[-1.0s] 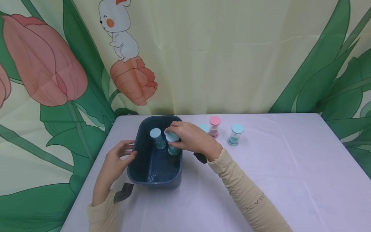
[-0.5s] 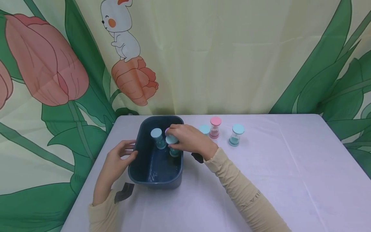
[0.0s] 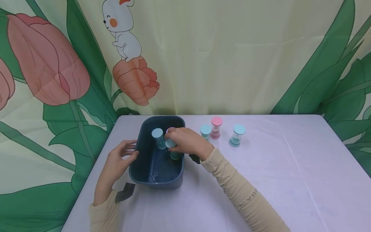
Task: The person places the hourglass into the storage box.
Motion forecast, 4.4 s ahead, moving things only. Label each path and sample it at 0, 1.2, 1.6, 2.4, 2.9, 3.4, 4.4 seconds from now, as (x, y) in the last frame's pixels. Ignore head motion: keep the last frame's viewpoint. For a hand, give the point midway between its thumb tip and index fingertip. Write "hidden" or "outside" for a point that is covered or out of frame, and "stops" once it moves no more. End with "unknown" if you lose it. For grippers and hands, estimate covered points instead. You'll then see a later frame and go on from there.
right hand: (169, 147) (171, 145) (174, 139) (188, 134) (198, 134) (203, 135) (204, 134)

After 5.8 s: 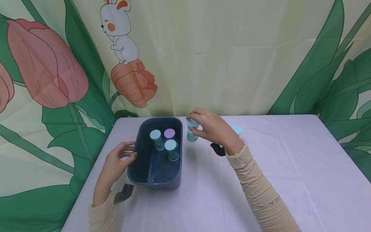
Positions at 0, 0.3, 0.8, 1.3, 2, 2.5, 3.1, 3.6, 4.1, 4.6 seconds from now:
teal hourglass: (192, 130) (190, 129) (187, 130) (187, 130) (177, 129) (169, 131) (160, 137) (156, 139) (154, 143) (154, 147)
right hand: (192, 125) (189, 123) (184, 124) (183, 123) (174, 122) (164, 125) (155, 131) (150, 134) (147, 137) (148, 143)

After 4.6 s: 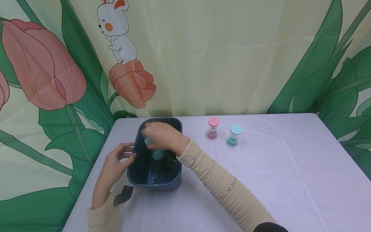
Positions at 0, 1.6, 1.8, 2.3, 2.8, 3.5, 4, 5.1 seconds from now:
teal hourglass: (154, 148) (157, 155) stops
right hand: (147, 144) (151, 151) (151, 151) (150, 151) (155, 145) (170, 141) (181, 138) (209, 132)

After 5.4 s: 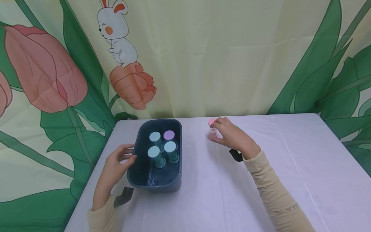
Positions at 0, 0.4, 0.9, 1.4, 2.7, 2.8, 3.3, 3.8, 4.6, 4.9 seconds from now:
teal hourglass: (233, 135) (233, 135) (233, 135) (234, 137) (231, 132) (231, 131) (228, 131) (224, 132) (209, 135) (203, 135)
right hand: (214, 134) (220, 134) (229, 134) (233, 134) (232, 127) (232, 126) (229, 126) (223, 126) (207, 129) (202, 129)

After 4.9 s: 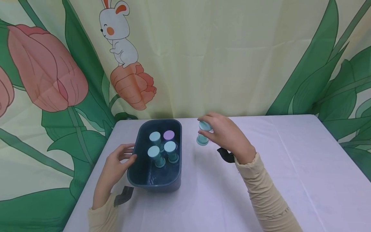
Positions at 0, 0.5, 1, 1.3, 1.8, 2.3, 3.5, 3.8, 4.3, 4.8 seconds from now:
teal hourglass: (204, 133) (194, 132) (188, 130) (185, 130) (178, 134) (175, 140) (169, 158) (167, 161) (167, 164) (168, 167)
right hand: (201, 129) (192, 127) (185, 125) (181, 125) (173, 130) (170, 136) (162, 155) (162, 158) (162, 163) (163, 166)

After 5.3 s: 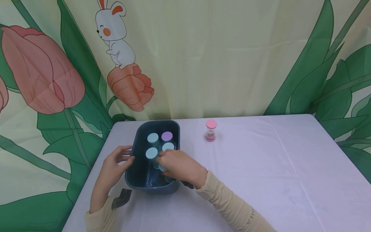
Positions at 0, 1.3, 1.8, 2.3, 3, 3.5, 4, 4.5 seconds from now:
right hand: (162, 171) (165, 164) (174, 154) (182, 146) (194, 137) (203, 129) (208, 123) (210, 126)

